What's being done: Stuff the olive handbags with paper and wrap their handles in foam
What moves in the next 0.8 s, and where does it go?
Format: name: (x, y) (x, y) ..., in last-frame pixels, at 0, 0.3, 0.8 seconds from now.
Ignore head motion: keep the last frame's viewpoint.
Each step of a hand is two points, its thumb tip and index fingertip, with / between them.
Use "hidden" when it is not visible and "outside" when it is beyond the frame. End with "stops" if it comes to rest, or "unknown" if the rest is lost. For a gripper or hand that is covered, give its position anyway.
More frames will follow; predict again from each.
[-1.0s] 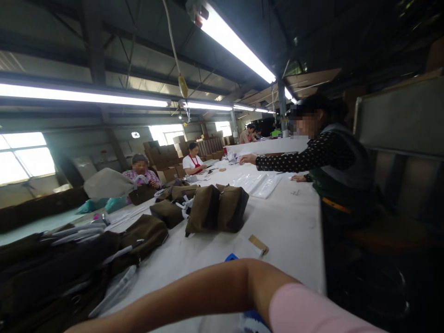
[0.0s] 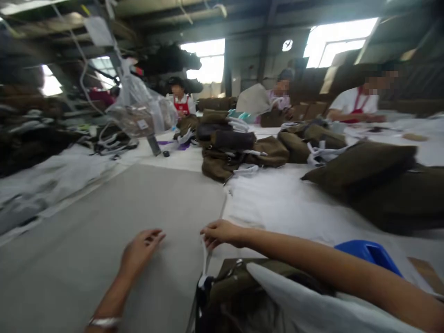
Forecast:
grey stuffing paper sheet: (125, 240) (111, 261) (108, 249)
left hand: (170, 228)/(166, 227) (190, 240)/(186, 237) (189, 225)/(191, 227)
right hand: (197, 233)/(198, 241) (195, 253)/(198, 261) (202, 211)/(197, 226)

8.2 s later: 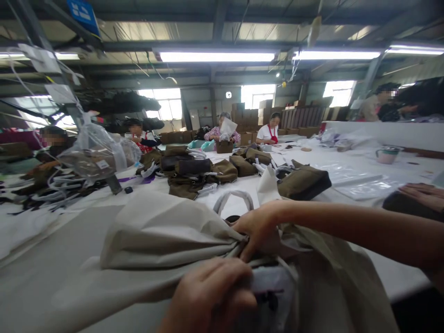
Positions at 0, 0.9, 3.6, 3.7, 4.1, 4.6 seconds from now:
olive handbag with foam-wrapped handles: (253, 282) (262, 298) (239, 261) (240, 262) (245, 258) (237, 254)
grey stuffing paper sheet: (229, 245) (224, 242) (277, 239) (278, 238) (279, 224) (270, 218)
left hand: (252, 298)/(257, 278) (252, 288)/(257, 283) (240, 281)/(259, 280) (239, 272)/(257, 266) (236, 243)/(246, 230) (232, 235)/(236, 245)
right hand: (248, 266)/(227, 248) (228, 251)/(212, 251) (238, 221)/(225, 227) (242, 219)/(225, 221) (264, 243)/(256, 240) (249, 213)/(246, 215)

